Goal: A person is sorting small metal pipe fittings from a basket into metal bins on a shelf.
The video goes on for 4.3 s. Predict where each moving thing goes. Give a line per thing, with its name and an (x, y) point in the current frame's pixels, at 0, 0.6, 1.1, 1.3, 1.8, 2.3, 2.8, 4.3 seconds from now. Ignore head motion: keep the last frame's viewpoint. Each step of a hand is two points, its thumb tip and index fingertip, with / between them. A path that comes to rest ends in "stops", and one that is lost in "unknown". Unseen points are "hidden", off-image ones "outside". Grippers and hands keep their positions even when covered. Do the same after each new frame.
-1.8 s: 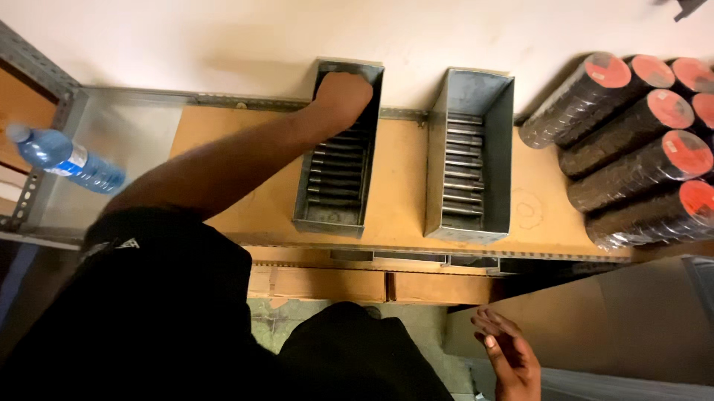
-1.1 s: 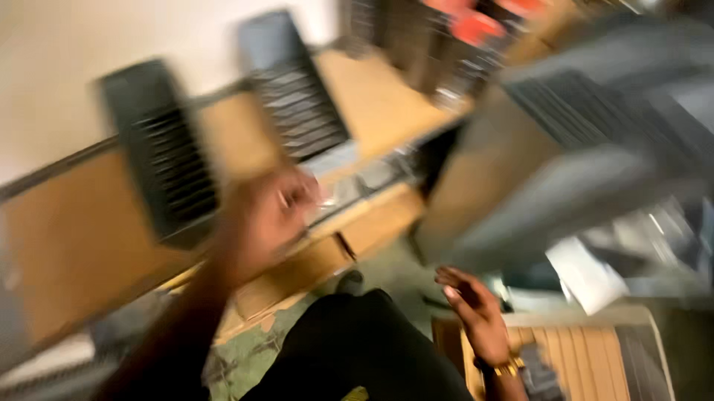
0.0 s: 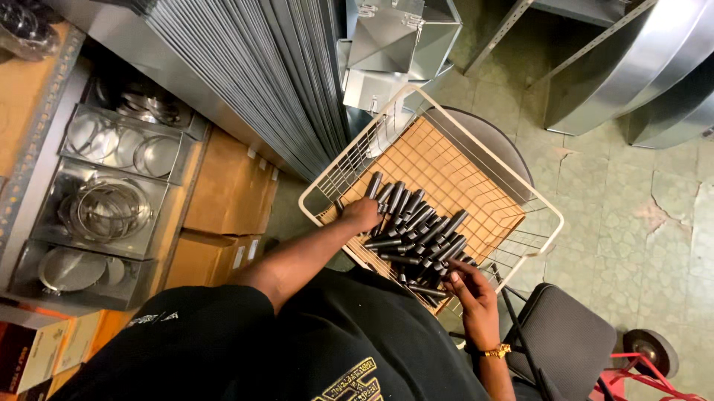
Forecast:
short dark metal pipe nipple: hidden (345, 221) (3, 262) outside outside hidden hidden hidden
left hand: (386, 219)/(374, 221) (353, 242)/(341, 227) (29, 272)/(28, 268) outside outside outside (134, 261)/(131, 249) (149, 263)/(142, 243)
right hand: (453, 275)/(447, 263) (363, 248)/(361, 235) (226, 247)/(209, 209) (185, 234)/(172, 206) (108, 232)/(98, 208) (124, 222)/(116, 200) (294, 207)/(302, 205) (345, 191)/(350, 184)

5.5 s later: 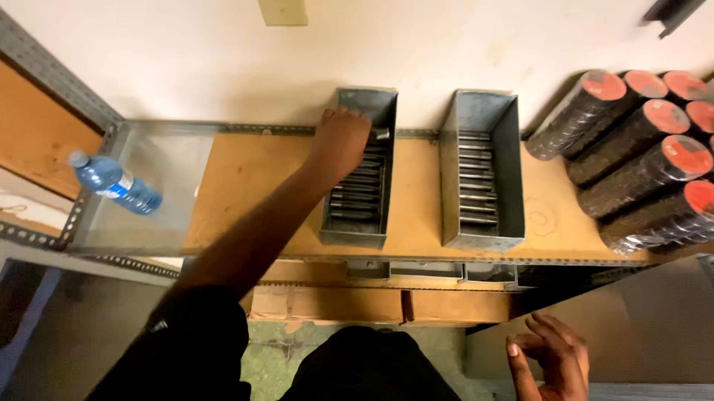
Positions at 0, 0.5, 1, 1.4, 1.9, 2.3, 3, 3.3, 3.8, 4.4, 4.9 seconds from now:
short dark metal pipe nipple: outside outside outside outside outside outside outside (482, 393) (372, 135) hidden hidden
left hand: (354, 141)/(360, 140) (357, 139)/(361, 145) (444, 276)/(454, 279) outside outside outside outside (471, 382)/(471, 370) (362, 144)/(362, 137) (352, 137)/(359, 144) (524, 397)/(523, 386)
right hand: (513, 347)/(531, 324) (564, 381)/(556, 360) outside outside outside outside outside outside/(498, 388) (516, 357)/(508, 338) (538, 360)/(532, 345) outside

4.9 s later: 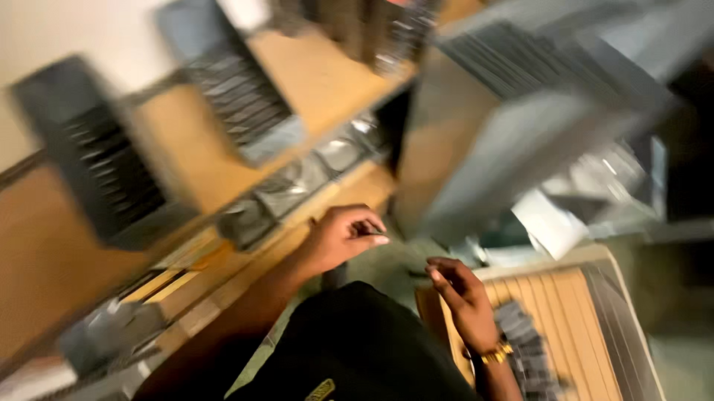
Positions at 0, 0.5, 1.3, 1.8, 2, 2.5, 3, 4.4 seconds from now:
short dark metal pipe nipple: hidden hidden (477, 311) (513, 313) (435, 266) (78, 170) (96, 130) hidden
left hand: (385, 240)/(381, 233) (482, 317)/(482, 317) (480, 304)/(476, 304) (495, 313)/(502, 301) (426, 270)/(424, 253) (111, 175)/(99, 162) (104, 151)/(94, 142) (476, 321)/(476, 313)
right hand: (435, 274)/(429, 265) (500, 373)/(505, 378) (505, 399)/(507, 398) (512, 334)/(523, 307) (469, 297)/(475, 268) (367, 232)/(367, 203) (355, 204)/(359, 181) (483, 340)/(492, 334)

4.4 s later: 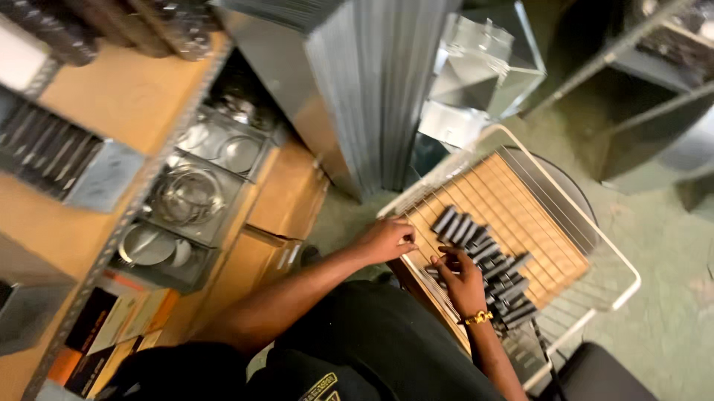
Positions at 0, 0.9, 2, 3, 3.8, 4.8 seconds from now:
short dark metal pipe nipple: (443, 219) (441, 212) (86, 154) hidden hidden hidden
left hand: (415, 248)/(413, 241) (441, 240)/(436, 238) (104, 172)/(80, 149) outside/(8, 91) (400, 248)/(394, 236) (425, 250)/(416, 238)
right hand: (426, 261)/(436, 251) (436, 237)/(446, 203) (317, 228)/(316, 178) (342, 223)/(351, 164) (433, 253)/(446, 238) (433, 242)/(447, 201)

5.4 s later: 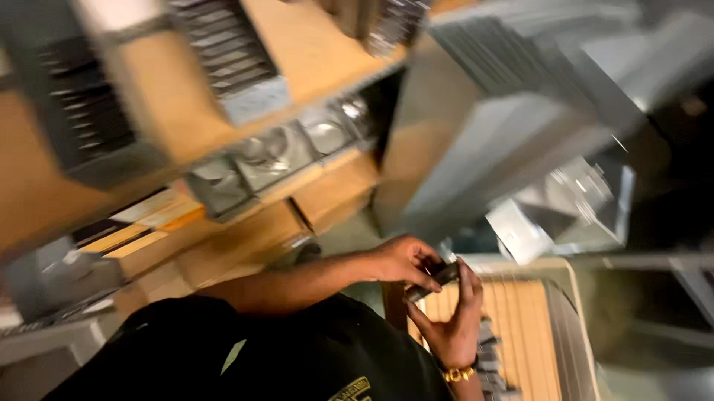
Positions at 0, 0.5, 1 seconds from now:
short dark metal pipe nipple: (433, 282) outside hidden
left hand: (438, 289)/(446, 273) (244, 6)/outside outside
right hand: (405, 304)/(463, 267) (360, 250)/(428, 200) (366, 233)/(435, 189)

